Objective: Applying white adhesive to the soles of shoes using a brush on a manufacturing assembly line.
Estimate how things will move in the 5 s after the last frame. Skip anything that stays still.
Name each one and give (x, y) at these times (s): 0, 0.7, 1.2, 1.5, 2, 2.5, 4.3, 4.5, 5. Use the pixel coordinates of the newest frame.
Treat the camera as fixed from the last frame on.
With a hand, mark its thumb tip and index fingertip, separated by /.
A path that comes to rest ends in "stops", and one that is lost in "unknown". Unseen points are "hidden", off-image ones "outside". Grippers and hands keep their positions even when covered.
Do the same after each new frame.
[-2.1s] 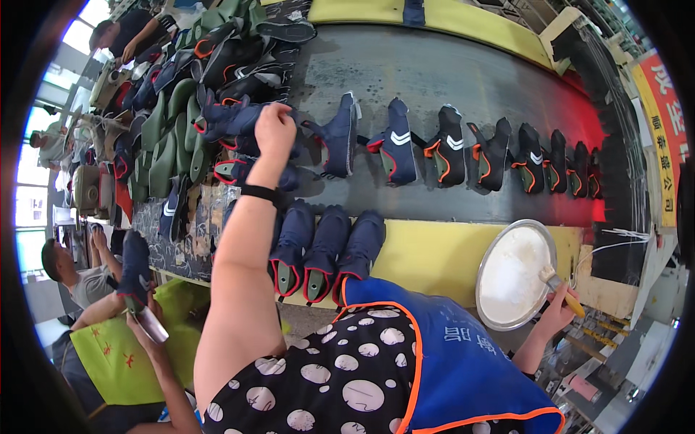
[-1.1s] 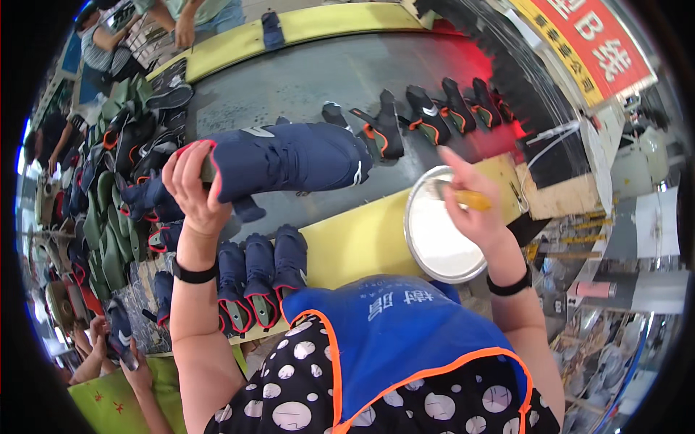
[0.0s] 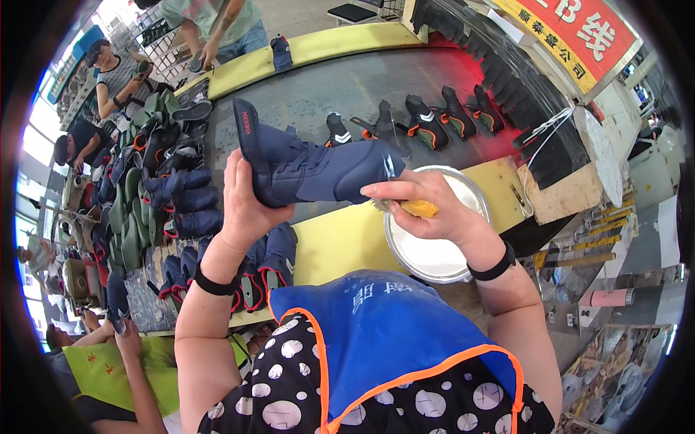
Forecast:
yellow-handled glue brush: (407, 206) (459, 189) (449, 199) (437, 185) (436, 193) (445, 200) (352, 212) (350, 223) (426, 220)
navy shoe with red lining: (320, 168) (250, 179) (261, 173) (273, 171) stops
navy shoe with white chevrons: (279, 258) (279, 258) (279, 258) (279, 258) (279, 258) (282, 246) (311, 230) (303, 230) (256, 241)
left hand: (285, 197)/(253, 149) (263, 186)/(239, 197) (274, 176)/(253, 189) (212, 224)/(209, 219) (270, 252)/(259, 261) (295, 268)/(259, 263) (296, 264)/(305, 225) (291, 261)/(301, 228) (242, 259)/(257, 236)
right hand: (394, 205)/(365, 189) (452, 183)/(474, 143) (446, 192)/(468, 153) (432, 180)/(450, 139) (430, 186)/(450, 143) (437, 194)/(458, 153) (362, 224)/(343, 172) (361, 230)/(335, 186) (426, 208)/(432, 176)

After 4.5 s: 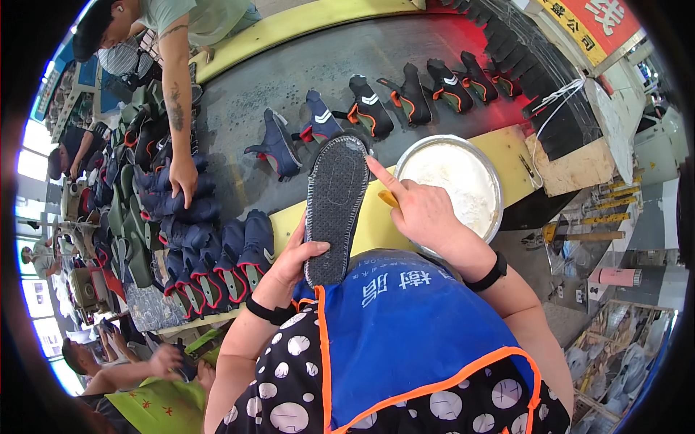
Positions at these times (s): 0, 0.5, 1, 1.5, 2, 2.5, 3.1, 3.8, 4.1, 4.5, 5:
yellow-handled glue brush: (389, 199) (467, 194) (457, 206) (428, 200) (444, 183) (445, 203) (444, 215) (455, 189) (443, 194) (440, 199) (427, 193)
navy shoe with white chevrons: (335, 208) (277, 224) (338, 201) (346, 200) (331, 195) (359, 218) (367, 225) (367, 224) (364, 217) (362, 217) (358, 234)
left hand: (326, 246)/(328, 206) (266, 247)/(277, 218) (312, 206)/(335, 209) (323, 218)/(346, 206) (311, 214)/(328, 199) (343, 227)/(355, 204) (360, 233)/(371, 205) (346, 234)/(366, 211) (345, 228)/(362, 201) (345, 232)/(356, 195) (337, 229)/(357, 225)
right hand: (399, 206)/(372, 159) (469, 182)/(470, 147) (458, 203)/(435, 142) (421, 206)/(395, 144) (434, 190)/(431, 162) (439, 202)/(446, 203) (436, 216)/(440, 207) (442, 186)/(448, 192) (434, 188)/(441, 199) (430, 191)/(436, 205) (411, 188)/(423, 189)

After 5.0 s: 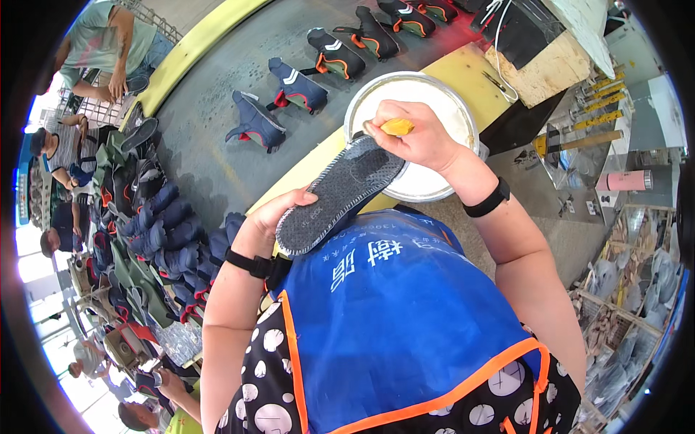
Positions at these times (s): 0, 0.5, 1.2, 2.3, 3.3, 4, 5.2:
yellow-handled glue brush: (391, 128) (404, 108) (407, 120) (387, 98) (449, 120) (394, 79) (412, 138)
navy shoe with white chevrons: (339, 195) (339, 194) (329, 192) (318, 195) (237, 149) (243, 134) (243, 134)
navy shoe with white chevrons: (235, 227) (235, 227) (235, 227) (235, 227) (235, 227) (222, 249) (252, 221)
left hand: (312, 196)/(335, 186) (308, 198)/(335, 188) (303, 212)/(321, 176) (294, 218)/(309, 180) (247, 148)/(223, 151) (259, 241)/(246, 235) (271, 237)/(246, 224)
right hand: (373, 128)/(386, 125) (390, 120)/(390, 114) (397, 119)/(410, 129) (365, 97)/(385, 108) (448, 105)/(451, 116) (393, 67)/(389, 74) (402, 139)/(410, 135)

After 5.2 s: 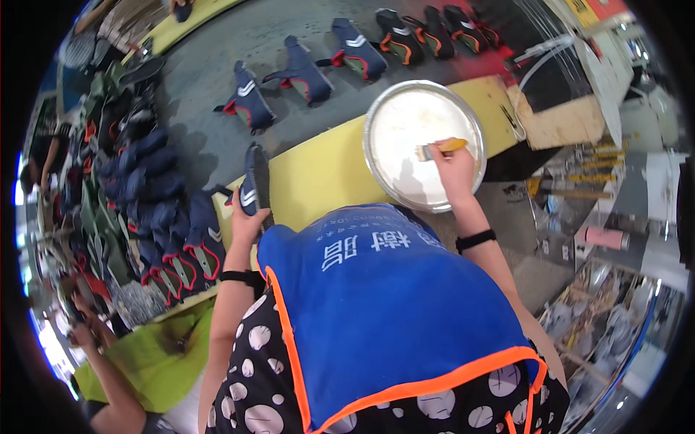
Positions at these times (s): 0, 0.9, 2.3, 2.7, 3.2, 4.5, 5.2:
yellow-handled glue brush: (441, 149) (464, 165) (449, 148) (451, 151) (454, 130) (426, 138) (439, 122)
navy shoe with white chevrons: (253, 187) (384, 180) (373, 161) (372, 161) (369, 180) (333, 171) (233, 132)
left hand: (265, 208)/(241, 188) (362, 184)/(366, 161) (353, 175)/(359, 145) (354, 176)/(357, 139) (346, 184)/(364, 169) (312, 185)/(327, 158) (238, 134)/(218, 134)
right hand: (432, 147)/(439, 145) (455, 161)/(462, 154) (438, 139)/(443, 151) (440, 142)/(446, 156) (437, 123)/(446, 126) (412, 133)/(420, 145) (433, 113)/(436, 122)

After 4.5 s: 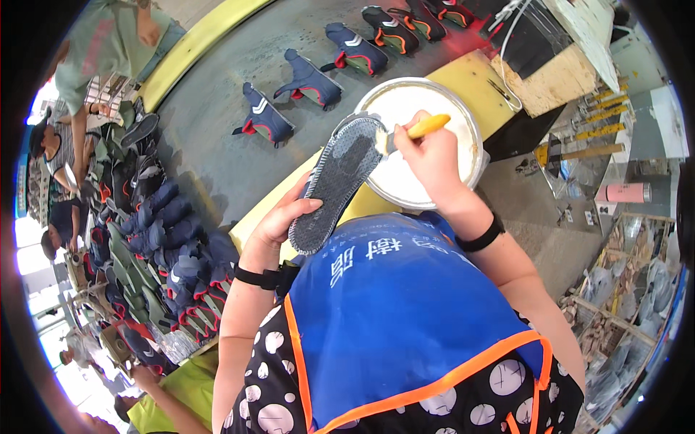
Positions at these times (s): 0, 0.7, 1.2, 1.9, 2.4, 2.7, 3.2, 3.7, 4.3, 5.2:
yellow-handled glue brush: (412, 131) (423, 112) (419, 92) (390, 101) (414, 110) (444, 127) (426, 142) (434, 136) (404, 179) (407, 146)
navy shoe with white chevrons: (336, 184) (240, 168) (239, 150) (243, 142) stops
navy shoe with red lining: hidden (149, 237) (149, 237) (147, 242) (168, 223) (279, 226) (277, 214) (293, 203) (345, 200) (333, 209)
left hand: (316, 202)/(327, 173) (243, 169)/(225, 172) (234, 159)/(222, 157) (171, 241)/(156, 228) (181, 208)/(170, 202) (290, 202)/(273, 198) (294, 237)/(255, 217) (277, 217)/(281, 192) (334, 202)/(343, 185) (312, 221)/(325, 187)
right hand: (397, 130)/(408, 139) (415, 105)/(420, 113) (415, 83)/(419, 91) (382, 92)/(388, 97) (414, 100)/(409, 100) (447, 118)/(439, 117) (415, 145)/(422, 141) (424, 135)/(429, 130) (394, 183)/(393, 174) (390, 147)/(398, 147)

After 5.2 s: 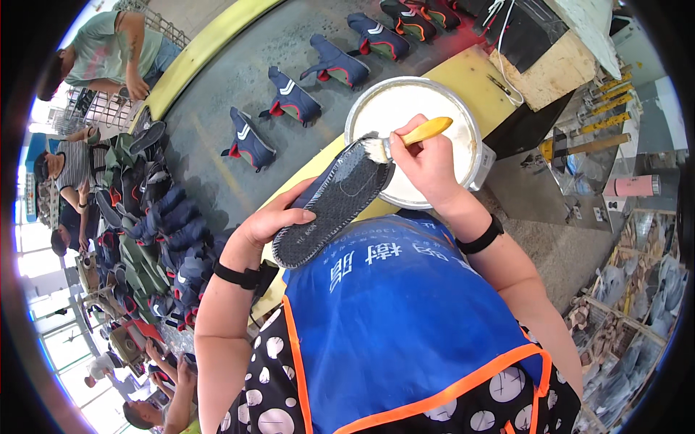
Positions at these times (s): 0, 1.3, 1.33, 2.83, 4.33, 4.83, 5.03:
yellow-handled glue brush: (407, 138) (406, 103) (405, 104) (341, 125) (338, 87) (360, 89) (381, 89)
navy shoe with red lining: (331, 203) (329, 184) (328, 185) (306, 205) (224, 165) stops
navy shoe with red lining: (234, 270) (234, 270) (234, 270) (234, 270) (234, 270) (253, 244) (283, 226)
left hand: (312, 217)/(327, 183) (316, 205)/(318, 158) (315, 204)/(317, 159) (288, 218)/(303, 183) (221, 284)/(217, 283) (272, 256)/(248, 266) (297, 242)/(274, 243)
right hand: (390, 139)/(398, 140) (388, 101)/(401, 109) (387, 105)/(400, 112) (332, 128)/(336, 122) (330, 83)/(332, 79) (350, 85)/(351, 82) (369, 86)/(369, 83)

